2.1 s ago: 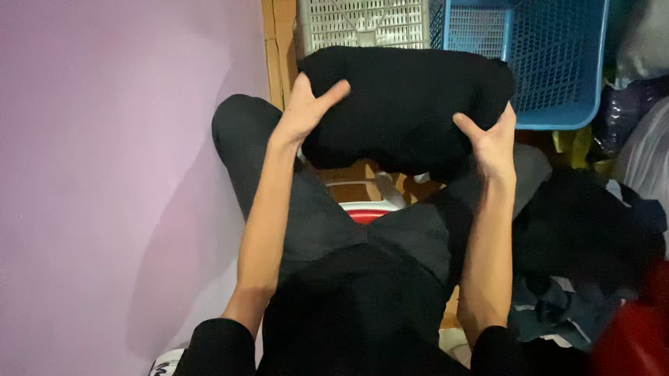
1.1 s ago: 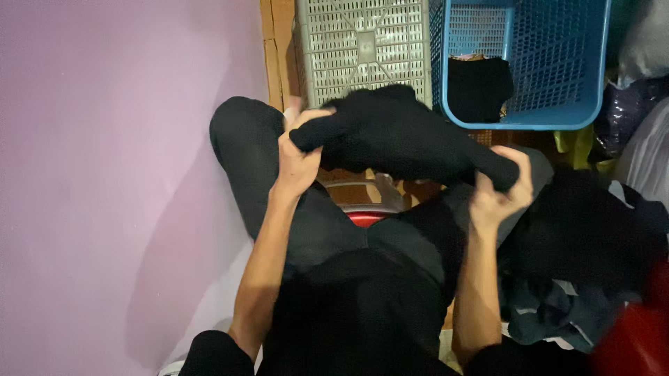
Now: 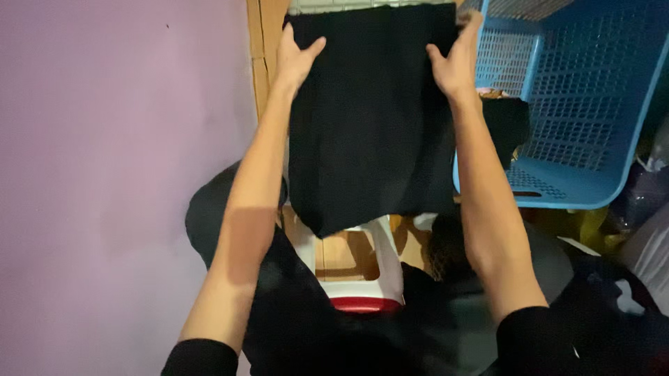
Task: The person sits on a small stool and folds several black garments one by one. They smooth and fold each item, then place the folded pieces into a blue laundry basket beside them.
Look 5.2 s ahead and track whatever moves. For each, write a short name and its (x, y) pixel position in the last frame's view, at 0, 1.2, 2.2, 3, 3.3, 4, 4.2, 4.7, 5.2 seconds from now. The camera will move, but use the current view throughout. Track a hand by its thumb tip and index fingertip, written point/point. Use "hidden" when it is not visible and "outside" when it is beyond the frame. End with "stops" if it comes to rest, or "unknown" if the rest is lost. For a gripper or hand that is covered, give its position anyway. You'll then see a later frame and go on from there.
large black garment: (371, 117) (368, 132) (372, 135) (368, 141) (370, 144) (366, 148) (370, 132) (370, 115) (365, 117)
left hand: (324, 42)/(297, 19) (309, 152)/(285, 144) (324, 208)/(311, 200) (332, 231)/(317, 191) (324, 226)/(350, 198) (338, 220)/(362, 209) (343, 204)/(351, 178) (328, 161)/(335, 154) (347, 200)/(357, 162)
right hand: (432, 46)/(465, 14) (433, 194)/(452, 173) (424, 206)/(432, 200) (415, 202)/(435, 189) (422, 207)/(436, 193) (423, 227)/(410, 203) (429, 190)/(431, 177) (428, 147)/(430, 145) (400, 193)/(403, 147)

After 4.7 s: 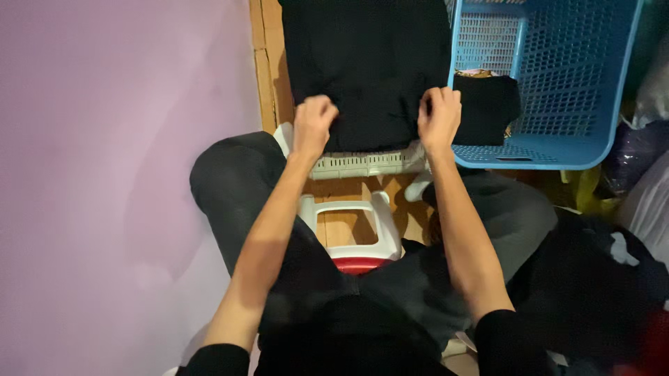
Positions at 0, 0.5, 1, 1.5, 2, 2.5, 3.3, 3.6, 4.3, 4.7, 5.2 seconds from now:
large black garment: (368, 71) (364, 73) (366, 68) (368, 72) (369, 68) (366, 67) (369, 132) (371, 131) (373, 118) stops
left hand: (329, 119)/(335, 111) (348, 158)/(356, 119) (341, 132)/(359, 107) (337, 134)/(352, 109) (353, 145)/(358, 99) (354, 128)/(366, 103) (365, 163)/(352, 140) (361, 134)/(355, 102) (352, 112)/(339, 109) (350, 102)/(335, 100) (367, 136)/(366, 103)
right hand: (425, 102)/(427, 99) (398, 149)/(401, 102) (396, 151)/(398, 101) (393, 151)/(390, 107) (400, 124)/(397, 99) (402, 148)/(394, 94) (402, 182)/(401, 151) (403, 135)/(416, 118) (418, 113)/(424, 108) (389, 119)/(395, 98) (373, 120)/(382, 88)

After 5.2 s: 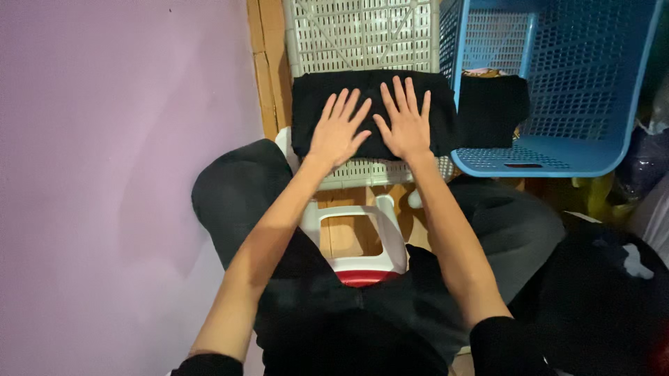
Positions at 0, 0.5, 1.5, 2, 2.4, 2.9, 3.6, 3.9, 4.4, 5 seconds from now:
large black garment: (374, 115) (374, 115) (376, 122) (366, 124) (382, 132) (388, 130) (339, 128) (343, 128) (378, 132) (377, 134)
left hand: (368, 134)/(367, 100) (355, 127)/(360, 96) (340, 134)/(321, 115) (370, 140)/(345, 121) (421, 169)/(405, 128) (398, 153)/(400, 143) (269, 106)/(264, 105) (273, 115)/(267, 109) (395, 159)/(394, 122) (379, 142)/(378, 107)
right hand: (375, 117)/(383, 84) (363, 141)/(358, 105) (376, 120)/(375, 100) (360, 126)/(357, 119) (427, 126)/(419, 122) (409, 133)/(416, 121) (384, 146)/(385, 136) (360, 152)/(362, 130) (417, 126)/(424, 111) (388, 135)/(400, 107)

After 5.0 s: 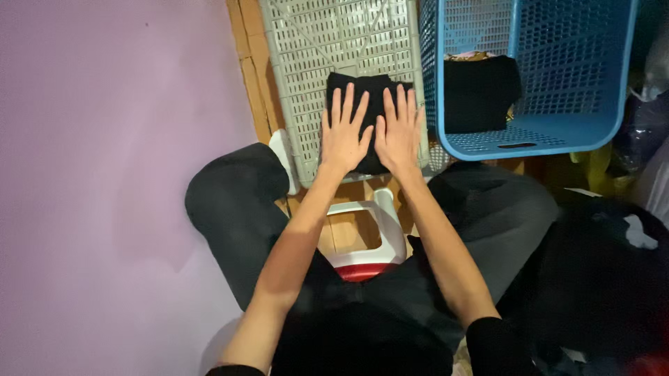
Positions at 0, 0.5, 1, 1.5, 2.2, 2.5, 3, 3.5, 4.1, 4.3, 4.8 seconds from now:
large black garment: (370, 120) (360, 120) (361, 121) (367, 118) (379, 124) (398, 113) (515, 49) (578, 17) (547, 30) (546, 31) (559, 26)
left hand: (373, 129)/(367, 92) (354, 121)/(322, 95) (341, 120)/(317, 100) (378, 134)/(362, 96) (354, 122)/(335, 109) (358, 126)/(358, 110) (438, 58)/(431, 55) (522, 46)/(503, 34) (509, 73)/(502, 70) (507, 76)/(496, 71) (515, 66)/(501, 55)
right hand: (382, 121)/(391, 91) (382, 120)/(404, 105) (357, 114)/(361, 103) (388, 109)/(408, 91) (383, 124)/(388, 112) (392, 128)/(402, 102) (473, 77)/(481, 55) (537, 54)/(574, 33) (525, 65)/(551, 41) (528, 70)/(539, 57) (521, 76)/(543, 60)

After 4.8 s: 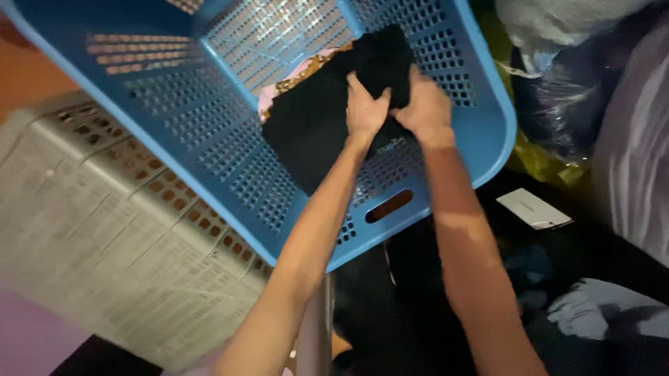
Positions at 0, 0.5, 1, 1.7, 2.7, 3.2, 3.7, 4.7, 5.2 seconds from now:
large black garment: (387, 73) (398, 71) (417, 164) stops
small black garment: outside outside outside outside outside (358, 288) (257, 353) (280, 319) (288, 324)
left hand: (386, 90)/(362, 77) (404, 83)/(393, 44) (343, 120)/(350, 108) outside/(416, 368) outside outside outside outside outside
right hand: (397, 108)/(415, 72) (392, 132)/(396, 109) (395, 171)/(399, 167) outside/(432, 370) outside outside outside outside outside

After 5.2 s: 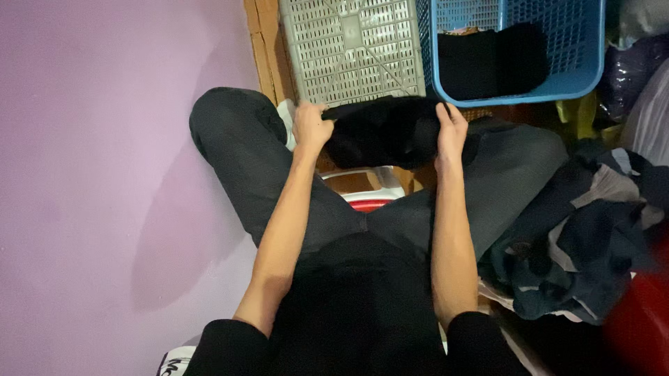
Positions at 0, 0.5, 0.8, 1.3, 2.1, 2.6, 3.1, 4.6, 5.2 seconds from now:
small black garment: (382, 132) (373, 140) (378, 143) (377, 132) (369, 146) (371, 144) (370, 128) (371, 135) (382, 151)
left hand: (330, 121)/(326, 108) (360, 138)/(371, 121) (344, 125)/(354, 104) (356, 119)/(359, 98) (359, 122)/(362, 108) (365, 120)/(365, 112) (369, 104)/(359, 89) (345, 147)/(341, 128) (358, 131)/(352, 146)
right hand: (439, 104)/(435, 99) (399, 134)/(388, 116) (407, 122)/(399, 112) (408, 111)/(404, 118) (377, 139)/(383, 112) (387, 121)/(386, 113) (379, 133)/(380, 134) (402, 143)/(405, 131) (390, 160)/(390, 146)

